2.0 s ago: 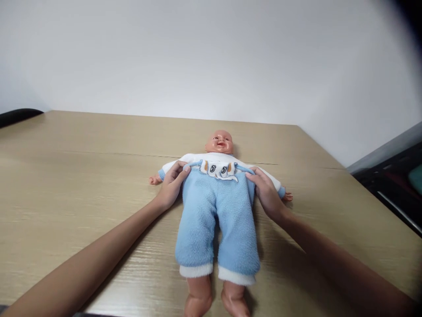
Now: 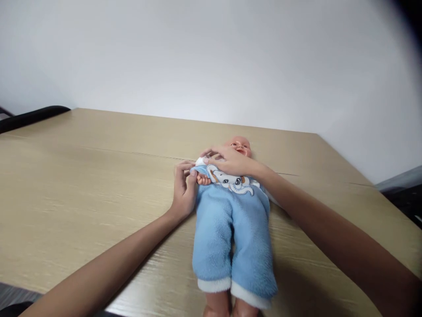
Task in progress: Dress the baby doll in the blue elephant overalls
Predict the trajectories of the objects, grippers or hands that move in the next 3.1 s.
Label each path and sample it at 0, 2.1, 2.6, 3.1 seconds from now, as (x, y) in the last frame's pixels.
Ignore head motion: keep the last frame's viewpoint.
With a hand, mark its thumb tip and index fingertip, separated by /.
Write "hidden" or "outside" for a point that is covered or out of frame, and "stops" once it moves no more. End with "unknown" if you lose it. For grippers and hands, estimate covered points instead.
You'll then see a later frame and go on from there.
left hand: (195, 171)/(195, 170) (221, 150)/(220, 151) (225, 159)/(222, 158) (262, 174)/(260, 170)
right hand: (205, 160)/(200, 159) (226, 156)/(229, 159) (244, 165)/(248, 168) (289, 211)/(291, 193)

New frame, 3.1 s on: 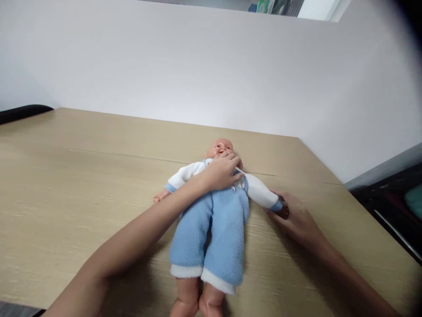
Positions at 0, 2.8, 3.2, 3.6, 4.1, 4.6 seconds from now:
left hand: (242, 174)/(240, 171) (232, 162)/(235, 162) (235, 165)/(236, 162) (233, 170)/(241, 165) (234, 170)/(241, 167) (242, 170)/(242, 170)

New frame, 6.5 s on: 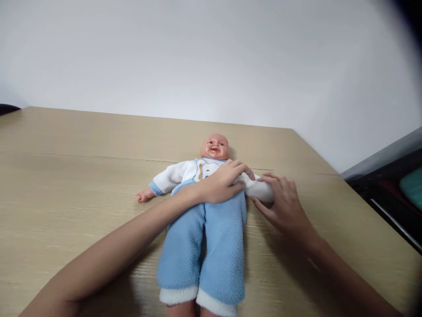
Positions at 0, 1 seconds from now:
right hand: (255, 196)/(257, 183) (250, 198)/(249, 194)

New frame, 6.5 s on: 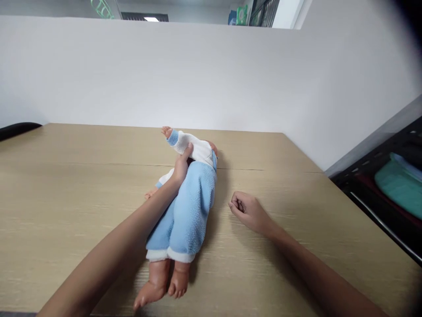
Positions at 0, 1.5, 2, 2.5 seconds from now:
baby doll in white shirt: (193, 187) (208, 193) (209, 193) (213, 192)
blue elephant overalls: (188, 207) (207, 212) (208, 213) (211, 213)
left hand: (195, 142)/(198, 143) (186, 179)/(184, 186) (177, 177)/(173, 172) (193, 176)/(192, 184)

